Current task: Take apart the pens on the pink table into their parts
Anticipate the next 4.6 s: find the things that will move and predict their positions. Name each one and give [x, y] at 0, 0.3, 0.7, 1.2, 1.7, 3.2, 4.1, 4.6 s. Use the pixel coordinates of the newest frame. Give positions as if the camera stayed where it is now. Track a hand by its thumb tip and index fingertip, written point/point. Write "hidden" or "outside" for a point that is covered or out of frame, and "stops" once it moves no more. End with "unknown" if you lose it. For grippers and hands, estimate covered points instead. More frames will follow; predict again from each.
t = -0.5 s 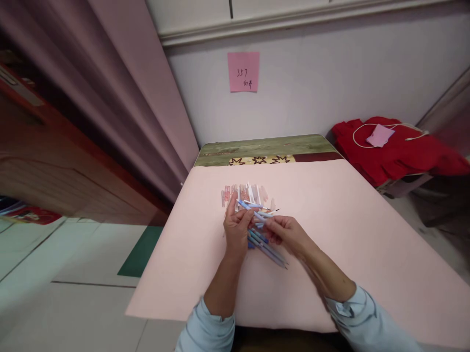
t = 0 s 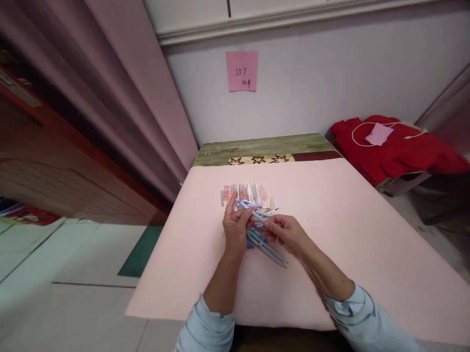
pale blue pen with blue grip: [256, 214] [257, 215] [258, 213] [266, 215] [278, 212] [267, 225] stops
left hand: [252, 209]/[235, 194] [252, 208]/[238, 194] [252, 208]/[236, 193] [254, 211]/[243, 195] [253, 211]/[246, 203] [252, 212]/[246, 196] [249, 210]/[240, 198] [250, 211]/[248, 206]
right hand: [263, 222]/[266, 230] [268, 216]/[267, 231] [267, 218]/[266, 225] [275, 221]/[272, 220] [278, 213]/[278, 211] [270, 228]/[274, 232] [282, 218]/[281, 220] [283, 236]/[288, 234]

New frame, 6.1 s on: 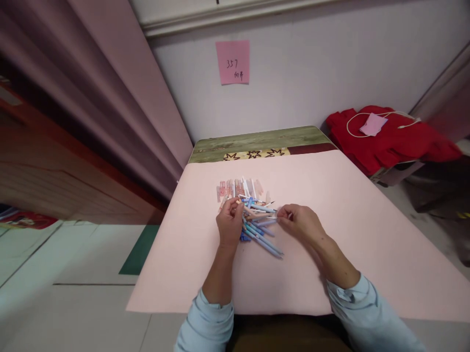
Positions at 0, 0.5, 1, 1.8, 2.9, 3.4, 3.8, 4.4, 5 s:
light blue pen with teal grip: [264, 240] [264, 239] [269, 235] [252, 212] [258, 209] [276, 205] [268, 213] hidden hidden
lavender pen with turquoise grip: [264, 245] [264, 245] [264, 245] [264, 245] [264, 245] [264, 245] [264, 245] [264, 245] [265, 234]
left hand: [243, 205]/[240, 200] [242, 204]/[241, 199] [238, 203]/[237, 199] [252, 207]/[250, 206] [247, 204]/[236, 191] [247, 205]/[244, 194] [239, 204]/[242, 197] [223, 205]/[218, 196] [225, 202]/[221, 195]
right hand: [281, 219]/[281, 222] [271, 250]/[274, 242] [282, 243]/[288, 245] [257, 222]/[260, 228] [270, 212]/[270, 211] [282, 206]/[279, 204] [271, 216]/[271, 213] [271, 215]/[272, 213] [279, 241]/[284, 245]

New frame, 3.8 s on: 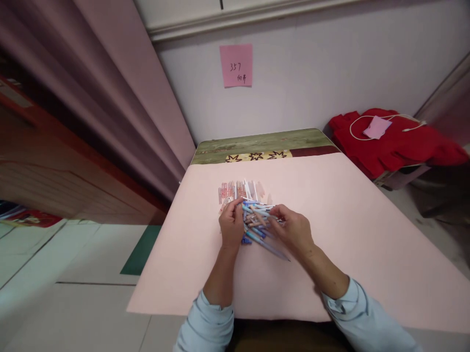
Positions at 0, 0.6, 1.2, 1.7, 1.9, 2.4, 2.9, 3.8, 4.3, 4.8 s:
lavender pen with turquoise grip: [269, 247] [269, 247] [267, 237] [248, 212] [252, 213] [251, 209] [251, 210] [252, 211] [261, 212] [277, 208]
left hand: [241, 206]/[244, 199] [225, 207]/[220, 198] [227, 204]/[223, 197] [252, 211]/[251, 206] [255, 211]/[253, 207] [252, 206]/[242, 193] [253, 204]/[237, 191] [250, 204]/[235, 190] [243, 205]/[240, 197] [241, 205]/[235, 204]
right hand: [273, 218]/[273, 216] [273, 218]/[273, 216] [281, 244]/[286, 249] [259, 218]/[256, 228] [261, 218]/[257, 233] [261, 216]/[259, 230] [261, 215]/[263, 229] [260, 220]/[265, 222] [270, 214]/[268, 212] [279, 210]/[279, 205]

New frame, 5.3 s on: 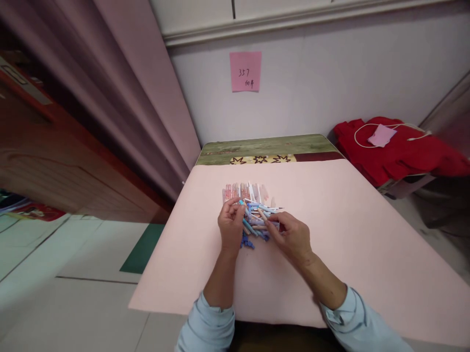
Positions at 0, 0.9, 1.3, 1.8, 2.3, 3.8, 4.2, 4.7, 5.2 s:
pile of pen parts: [255, 221] [256, 221] [252, 223] [250, 227] [250, 231] [243, 227] [249, 228] [258, 232] [258, 243]
left hand: [244, 206]/[240, 200] [234, 206]/[237, 201] [224, 208]/[227, 203] [214, 214]/[219, 207] [217, 214]/[220, 207] [215, 215]/[218, 208] [208, 217]/[213, 210] [244, 206]/[241, 196] [218, 211]/[214, 202]
right hand: [269, 222]/[270, 222] [276, 213]/[273, 204] [275, 220]/[267, 216] [274, 219]/[267, 210] [270, 230]/[265, 221] [262, 242]/[256, 226] [278, 222]/[269, 215] [290, 210]/[285, 206] [292, 220]/[288, 213]

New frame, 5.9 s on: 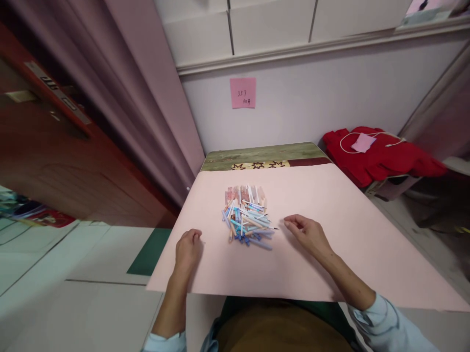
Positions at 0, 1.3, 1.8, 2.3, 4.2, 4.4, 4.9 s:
left hand: [196, 236]/[202, 236] [242, 209]/[245, 211] [262, 207]/[264, 210] [251, 176]/[265, 209] [264, 186]/[273, 212] [262, 188]/[272, 213] unknown
right hand: [288, 223]/[285, 223] [282, 225]/[278, 227] [275, 213]/[273, 213] [287, 174]/[282, 207] [284, 185]/[279, 210] [284, 188]/[278, 211] [271, 213]/[272, 216]

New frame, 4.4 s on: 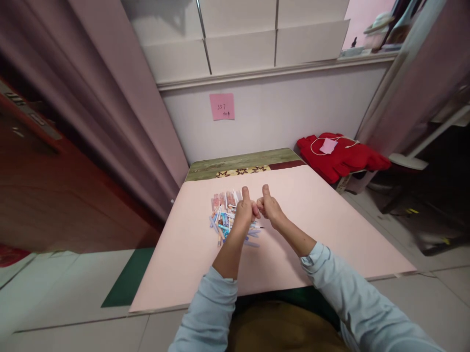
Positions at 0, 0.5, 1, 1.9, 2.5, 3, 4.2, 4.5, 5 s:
light blue pen barrel: hidden hidden hidden hidden hidden hidden [254, 214] [258, 211] [262, 207]
right hand: [264, 188]/[261, 210] [256, 213]/[257, 217] [259, 203]/[259, 206] [247, 220]/[250, 221] [250, 217]/[251, 216] [257, 213]/[258, 214] [263, 215]/[257, 213] [265, 213]/[262, 212] [268, 209]/[270, 210]

